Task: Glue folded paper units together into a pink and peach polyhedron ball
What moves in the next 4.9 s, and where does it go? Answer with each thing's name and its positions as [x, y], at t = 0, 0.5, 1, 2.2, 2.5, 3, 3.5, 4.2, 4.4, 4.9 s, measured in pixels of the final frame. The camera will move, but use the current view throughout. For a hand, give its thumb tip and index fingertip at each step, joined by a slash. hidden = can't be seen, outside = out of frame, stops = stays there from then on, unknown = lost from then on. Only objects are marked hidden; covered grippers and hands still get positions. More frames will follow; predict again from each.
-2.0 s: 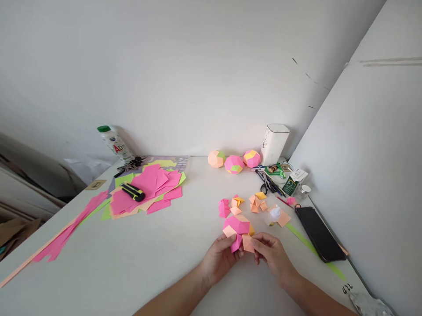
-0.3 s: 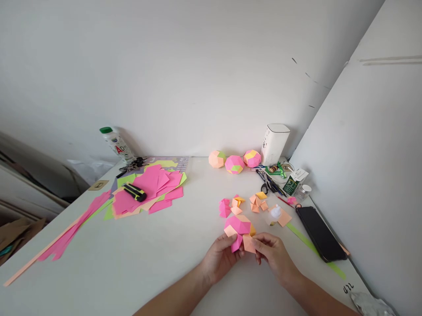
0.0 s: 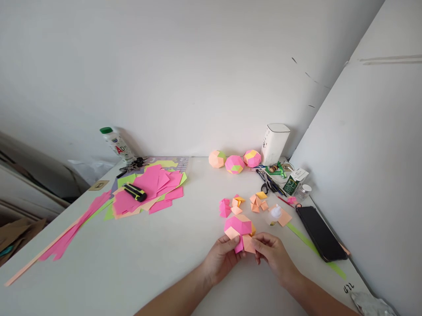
unfinished pink and peach paper ball: [239, 233] [239, 234] [242, 237] [246, 244] stops
left hand: [241, 236]/[244, 237] [245, 239]/[252, 254] [238, 247]/[238, 268] [243, 256]/[242, 225] [244, 258]/[242, 226] [242, 258]/[245, 227] [243, 258]/[245, 227] [242, 257]/[246, 229] [242, 255]/[246, 229] [240, 253]/[244, 228]
right hand: [251, 239]/[253, 249] [253, 235]/[254, 245] [256, 236]/[261, 241] [254, 240]/[262, 247] [255, 241]/[262, 247] [254, 236]/[258, 246] [254, 236]/[258, 247] [253, 237]/[255, 247] [253, 238]/[254, 247] [254, 238]/[257, 248]

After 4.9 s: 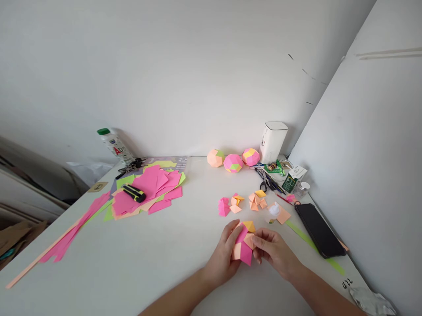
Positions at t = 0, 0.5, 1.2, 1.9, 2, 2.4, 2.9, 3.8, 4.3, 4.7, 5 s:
unfinished pink and peach paper ball: [243, 242] [244, 242] [244, 244] [243, 244] [244, 245] [245, 244] [245, 245] [244, 245] [242, 249] [240, 254] [240, 255]
left hand: [239, 251]/[243, 226] [240, 250]/[244, 227] [238, 249]/[247, 230] [236, 247]/[247, 230] [237, 247]/[247, 230] [237, 248]/[249, 232] [237, 249]/[249, 231] [239, 251]/[249, 232] [241, 250]/[244, 237] [237, 254]/[242, 246] [238, 256]/[244, 248]
right hand: [252, 235]/[256, 246] [253, 235]/[257, 242] [250, 237]/[256, 246] [249, 238]/[256, 248] [249, 239]/[256, 248] [250, 238]/[257, 248] [252, 236]/[258, 246] [251, 236]/[258, 247] [248, 242]/[256, 253] [246, 247]/[253, 258] [246, 247]/[254, 257]

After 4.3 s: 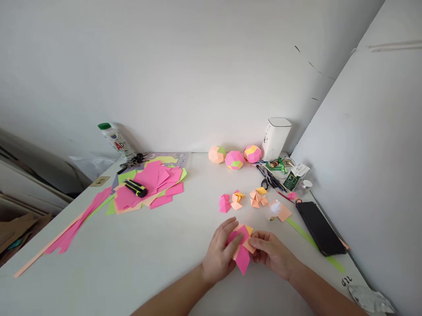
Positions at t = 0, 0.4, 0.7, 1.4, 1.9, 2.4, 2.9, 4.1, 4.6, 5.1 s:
unfinished pink and peach paper ball: [242, 246] [240, 250] [241, 252] [249, 248] [251, 251] [250, 256] [246, 258] [240, 257] [243, 264] [243, 264]
left hand: [241, 246]/[245, 234] [238, 250]/[243, 243] [239, 252]/[245, 245] [249, 268]/[250, 235] [242, 243]/[244, 220] [244, 246]/[245, 227] [239, 234]/[241, 228] [231, 228]/[232, 237] [238, 236]/[236, 248] [240, 240]/[237, 249]
right hand: [249, 239]/[256, 249] [247, 244]/[253, 254] [247, 244]/[255, 254] [254, 231]/[260, 241] [256, 229]/[252, 238] [254, 230]/[244, 231] [251, 235]/[248, 238] [247, 246]/[246, 249] [245, 250]/[248, 258] [244, 251]/[250, 258]

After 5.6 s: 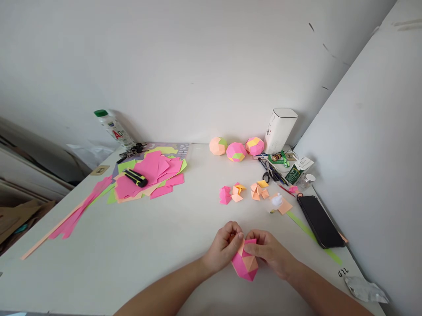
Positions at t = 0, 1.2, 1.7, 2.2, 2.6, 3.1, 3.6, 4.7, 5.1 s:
unfinished pink and peach paper ball: [245, 260] [245, 260] [246, 247] [248, 240] [248, 241] [249, 242] [248, 248] stops
left hand: [243, 233]/[239, 239] [243, 235]/[239, 241] [234, 226]/[242, 222] [233, 217]/[244, 220] [235, 218]/[246, 221] [237, 220]/[242, 226] [240, 223]/[244, 230] [244, 231]/[240, 237] [242, 228]/[241, 233]
right hand: [244, 246]/[251, 248] [243, 247]/[249, 242] [248, 240]/[254, 237] [255, 231]/[260, 231] [256, 228]/[257, 229] [257, 224]/[256, 224] [255, 226]/[255, 228] [255, 229]/[257, 229] [252, 227]/[254, 232]

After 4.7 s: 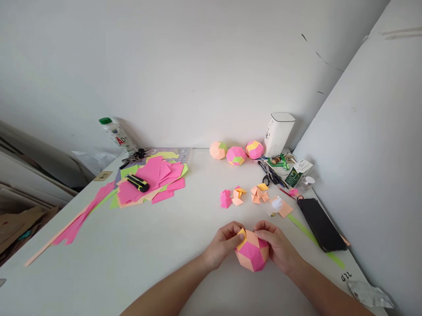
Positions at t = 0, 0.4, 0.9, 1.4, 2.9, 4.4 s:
small glue bottle: [276, 206] [276, 206] [278, 207] [262, 209] [252, 211] [253, 216]
left hand: [244, 234]/[240, 240] [242, 232]/[241, 237] [242, 232]/[239, 237] [239, 227]/[239, 231] [240, 230]/[239, 234] [241, 232]/[240, 235]
right hand: [255, 232]/[258, 232] [252, 231]/[254, 236] [271, 217]/[278, 215] [256, 214]/[253, 200] [251, 209]/[255, 205] [249, 216]/[259, 213]

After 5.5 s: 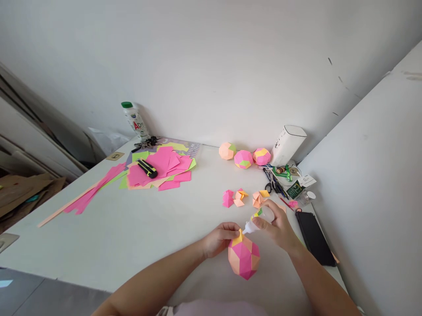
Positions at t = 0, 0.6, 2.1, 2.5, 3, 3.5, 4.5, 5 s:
small glue bottle: [260, 219] [260, 219] [271, 199] [266, 213] [267, 218] stops
left hand: [242, 234]/[240, 236] [242, 234]/[240, 236] [239, 234]/[238, 236] [237, 234]/[237, 238] [235, 239]/[235, 243] [238, 241]/[238, 245] [241, 245]/[240, 249] [242, 244]/[240, 249]
right hand: [252, 217]/[262, 217] [254, 214]/[263, 216] [276, 195]/[274, 205] [262, 220]/[263, 212] [260, 221]/[266, 212] [273, 232]/[270, 230] [249, 251]/[246, 249] [252, 249]/[254, 256]

